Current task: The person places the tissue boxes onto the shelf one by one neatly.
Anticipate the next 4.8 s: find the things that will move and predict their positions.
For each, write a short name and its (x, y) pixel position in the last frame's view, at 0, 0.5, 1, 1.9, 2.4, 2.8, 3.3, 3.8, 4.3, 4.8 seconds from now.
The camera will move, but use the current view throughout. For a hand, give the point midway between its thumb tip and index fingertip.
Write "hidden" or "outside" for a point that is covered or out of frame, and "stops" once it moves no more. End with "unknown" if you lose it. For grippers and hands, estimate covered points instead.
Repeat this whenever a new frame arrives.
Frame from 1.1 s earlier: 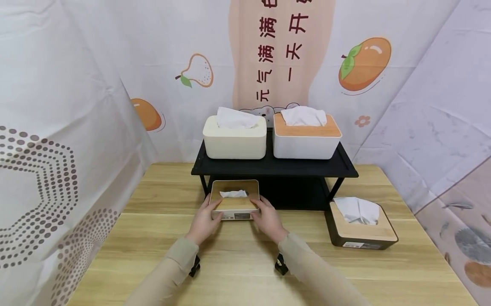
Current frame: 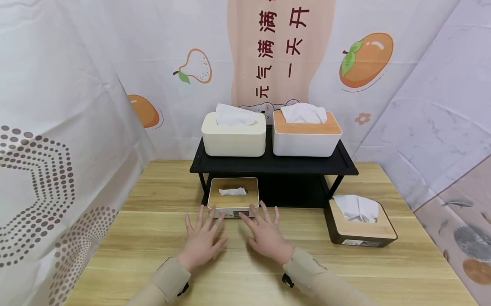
small white tissue box with wooden lid: (233, 197) (233, 197) (233, 191) (234, 186) stops
left hand: (223, 227) (223, 229) (225, 219) (226, 205) (225, 205) (225, 205) (231, 206) unknown
right hand: (241, 228) (243, 230) (244, 221) (241, 209) (242, 209) (246, 210) (258, 211) (271, 212) (290, 212) (332, 206)

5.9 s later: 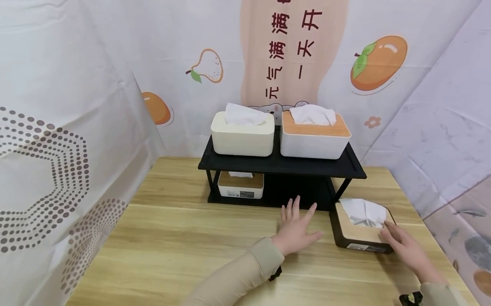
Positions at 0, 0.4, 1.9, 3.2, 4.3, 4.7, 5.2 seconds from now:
dark tissue box with wooden lid: (366, 226) (365, 227) (348, 226) (333, 219) (302, 203) stops
left hand: (320, 220) (330, 223) (333, 232) (317, 229) (286, 209) (283, 211) (284, 207)
right hand: (388, 227) (388, 227) (366, 230) (350, 231) (317, 212) stops

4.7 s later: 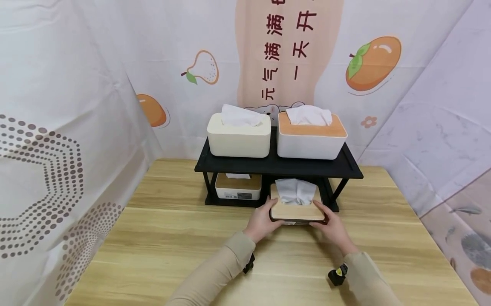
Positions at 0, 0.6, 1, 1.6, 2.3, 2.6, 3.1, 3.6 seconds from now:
dark tissue box with wooden lid: (297, 205) (296, 203) (297, 199) (297, 197) (297, 197) (297, 196) (298, 191) (298, 189)
left hand: (281, 212) (281, 208) (281, 203) (281, 208) (287, 225) unknown
right hand: (312, 213) (312, 211) (312, 208) (316, 208) (304, 222) (304, 223) (302, 214) (303, 209)

